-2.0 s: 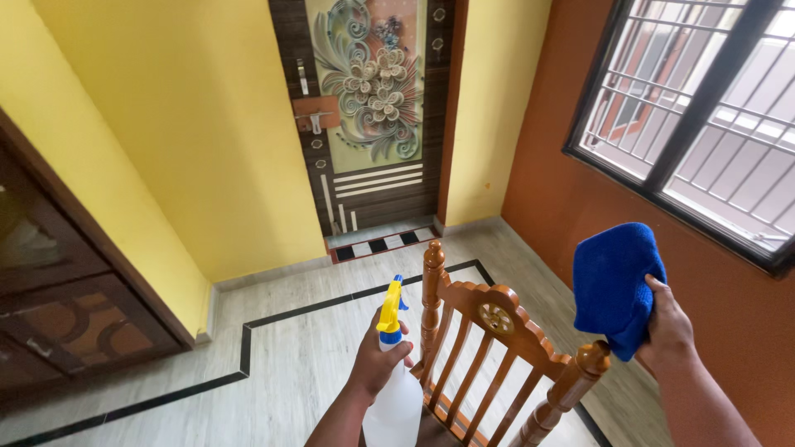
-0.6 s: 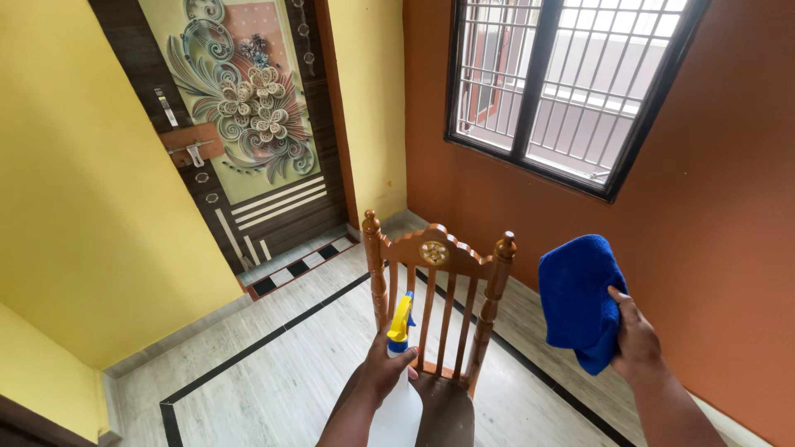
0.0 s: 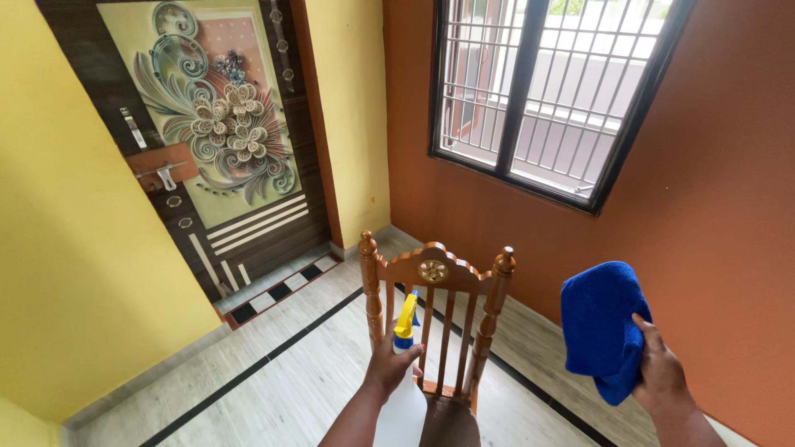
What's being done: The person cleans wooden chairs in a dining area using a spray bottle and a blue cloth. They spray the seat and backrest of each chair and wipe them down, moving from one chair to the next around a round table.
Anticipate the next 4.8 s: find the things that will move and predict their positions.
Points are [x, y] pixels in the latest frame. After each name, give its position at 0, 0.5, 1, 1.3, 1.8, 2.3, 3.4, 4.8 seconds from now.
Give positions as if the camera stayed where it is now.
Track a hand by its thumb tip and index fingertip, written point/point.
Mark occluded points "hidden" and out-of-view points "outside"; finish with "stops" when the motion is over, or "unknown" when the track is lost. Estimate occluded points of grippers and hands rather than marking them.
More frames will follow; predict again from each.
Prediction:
white spray bottle with yellow and blue nozzle: [402, 376] [364, 346] [363, 330] [370, 330] [397, 332] [387, 326] [310, 295] [371, 184]
blue cleaning cloth: [604, 327] [558, 315] [559, 324] [563, 308] [563, 301] [548, 301] [433, 264] [467, 262]
left hand: [422, 344]/[404, 316] [387, 325]/[381, 300] [383, 318]/[383, 293] [392, 318]/[386, 295] [419, 325]/[419, 299] [410, 306]/[405, 282] [320, 261]/[317, 251] [379, 156]/[375, 146]
right hand: [640, 316]/[618, 312] [590, 306]/[586, 303] [591, 315]/[586, 313] [593, 300]/[586, 298] [593, 294]/[585, 290] [571, 290]/[564, 291] [398, 273]/[401, 256] [461, 271]/[455, 257]

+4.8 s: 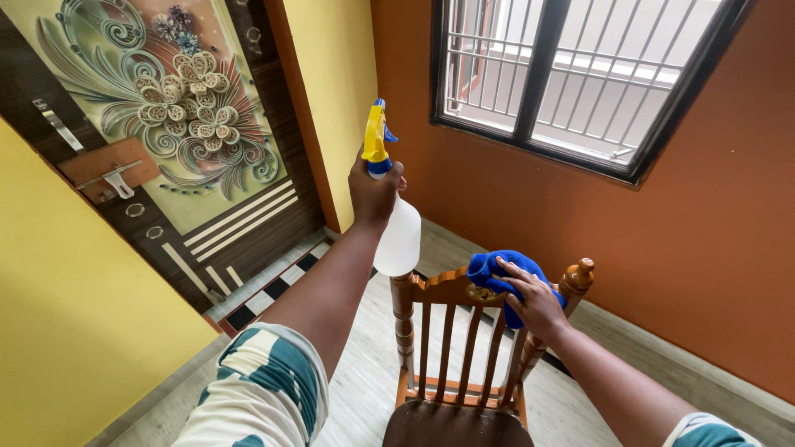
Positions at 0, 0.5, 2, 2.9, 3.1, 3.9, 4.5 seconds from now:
blue cleaning cloth: [512, 283] [504, 280] [523, 284] [464, 305] [452, 310] [542, 312] [447, 309]
left hand: [397, 163]/[389, 149] [396, 175]/[383, 147] [392, 176]/[390, 184] [398, 177]/[398, 186] [396, 176]/[395, 182] stops
right hand: [505, 296]/[495, 277] [497, 295]/[492, 277] [514, 290]/[530, 272] [458, 319]/[436, 292] [450, 325]/[416, 302] [532, 329]/[518, 307] [439, 320]/[416, 295]

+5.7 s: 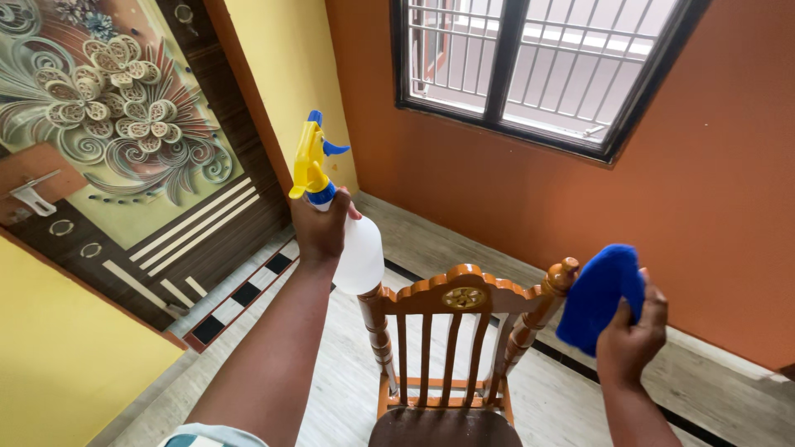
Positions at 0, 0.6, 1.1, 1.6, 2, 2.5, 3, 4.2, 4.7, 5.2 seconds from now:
white spray bottle with yellow and blue nozzle: [342, 223] [346, 221] [344, 221] [350, 224] [349, 228] [352, 225] [352, 230] [337, 239] [330, 339] [336, 393]
blue cleaning cloth: [601, 298] [557, 273] [548, 269] [566, 282] [570, 314] [560, 302] [549, 262] [487, 289] [480, 287] [473, 288]
left hand: [345, 191]/[341, 190] [349, 187]/[350, 192] [345, 189]/[344, 191] [351, 193]/[351, 193] [351, 192]/[349, 192] [355, 192]/[353, 194] [355, 195]/[354, 196] [336, 200]/[333, 199] [347, 294]/[340, 288] [356, 354]/[350, 340]
right hand: [623, 294]/[640, 273] [548, 285]/[547, 255] [547, 260]/[556, 245] [564, 284]/[576, 252] [580, 334]/[569, 296] [559, 331]/[550, 293] [552, 295]/[538, 266] [489, 262]/[493, 233] [477, 262]/[484, 236] [471, 261]/[477, 236]

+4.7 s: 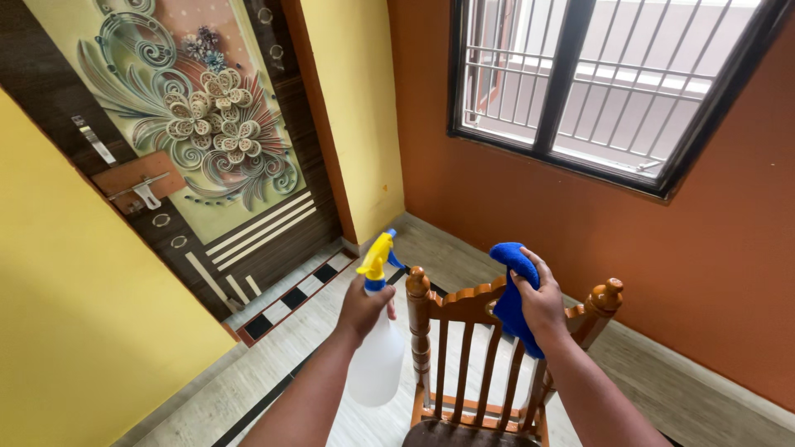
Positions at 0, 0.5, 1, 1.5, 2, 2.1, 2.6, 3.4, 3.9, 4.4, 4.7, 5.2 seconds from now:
white spray bottle with yellow and blue nozzle: [375, 325] [375, 379] [375, 379] [359, 379] [351, 384] [352, 385] [356, 386] [360, 381] [357, 374] [351, 376] [347, 376] [357, 368]
blue cleaning cloth: [517, 296] [511, 296] [497, 282] [423, 291] [421, 291] [420, 292] [449, 311] [453, 314] [433, 237] [409, 281] [418, 279] [465, 321]
left hand: [393, 287]/[387, 283] [396, 345]/[391, 334] [394, 347]/[389, 328] [376, 350]/[371, 330] [367, 351]/[363, 332] [368, 351]/[364, 331] [371, 353]/[369, 330] [375, 352]/[373, 330] [372, 348]/[368, 326] [365, 351]/[365, 330] [360, 352]/[360, 330] [371, 334]/[370, 311]
right hand: [515, 271]/[524, 248] [509, 270]/[518, 249] [492, 268]/[503, 241] [412, 300]/[404, 268] [411, 277]/[420, 259] [414, 282]/[422, 260] [451, 317]/[434, 298] [447, 329]/[423, 304] [440, 241]/[426, 217] [396, 265]/[401, 253] [401, 247]/[409, 250] [460, 280]/[458, 285]

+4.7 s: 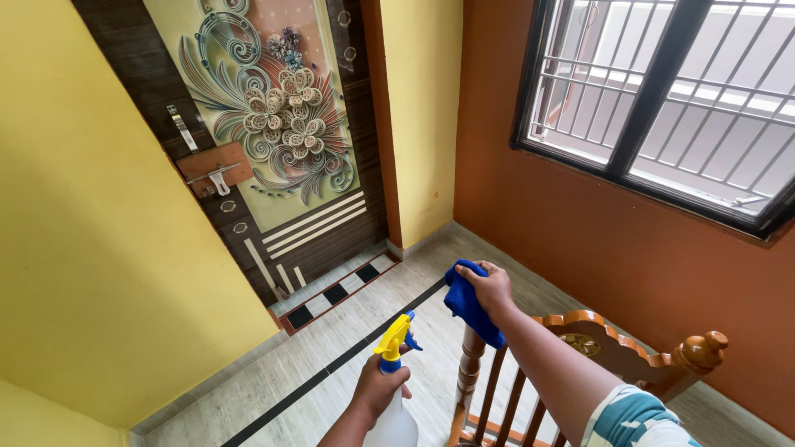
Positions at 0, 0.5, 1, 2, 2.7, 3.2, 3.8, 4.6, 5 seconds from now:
white spray bottle with yellow and blue nozzle: [391, 395] [403, 389] [435, 384] [435, 412] [443, 417] [441, 413] [433, 416] [376, 396] [326, 369]
blue cleaning cloth: [472, 302] [521, 355] [670, 385] [639, 413] [641, 406] [581, 374] [548, 369] [519, 373] [531, 379]
left hand: [407, 372]/[407, 347] [421, 356]/[421, 330] [454, 347]/[455, 317] [452, 375]/[451, 343] [457, 381]/[453, 346] [456, 377]/[451, 341] [446, 376]/[442, 344] [388, 358]/[387, 329] [342, 337]/[350, 312]
right hand: [458, 266]/[465, 269] [520, 311]/[515, 314] [703, 350]/[689, 344] [628, 375]/[636, 350] [646, 363]/[658, 345] [597, 329]/[599, 328] [538, 332]/[547, 308] [505, 344]/[510, 314] [516, 352]/[523, 321]

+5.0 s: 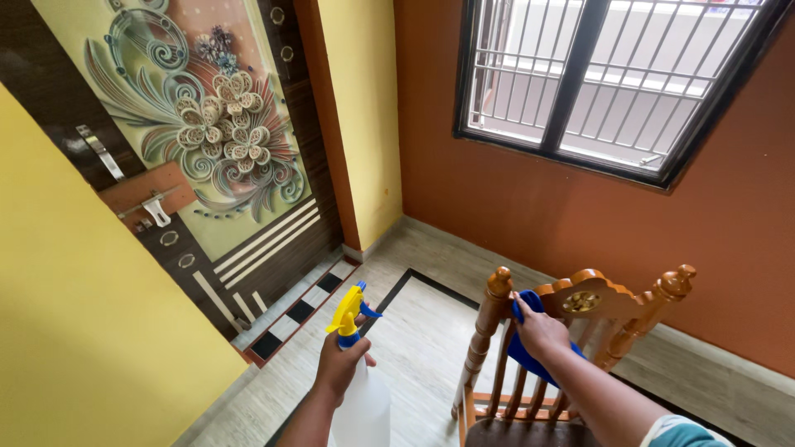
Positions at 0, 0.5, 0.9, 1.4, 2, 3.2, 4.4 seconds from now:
white spray bottle with yellow and blue nozzle: [356, 376] [321, 356] [337, 293] [392, 210] [409, 166] [525, 174] [640, 228]
blue cleaning cloth: [534, 338] [546, 342] [551, 337] [583, 329] [560, 221] [689, 286] outside
left hand: [368, 341]/[365, 314] [333, 323]/[335, 295] [348, 262]/[348, 240] [403, 185]/[406, 165] [421, 142]/[429, 126] [545, 160]/[569, 148] [677, 233]/[702, 242]
right hand: [517, 318]/[516, 289] [527, 318]/[526, 290] [525, 316]/[526, 291] [547, 312]/[544, 297] [550, 186]/[572, 176] [787, 260]/[770, 260] outside

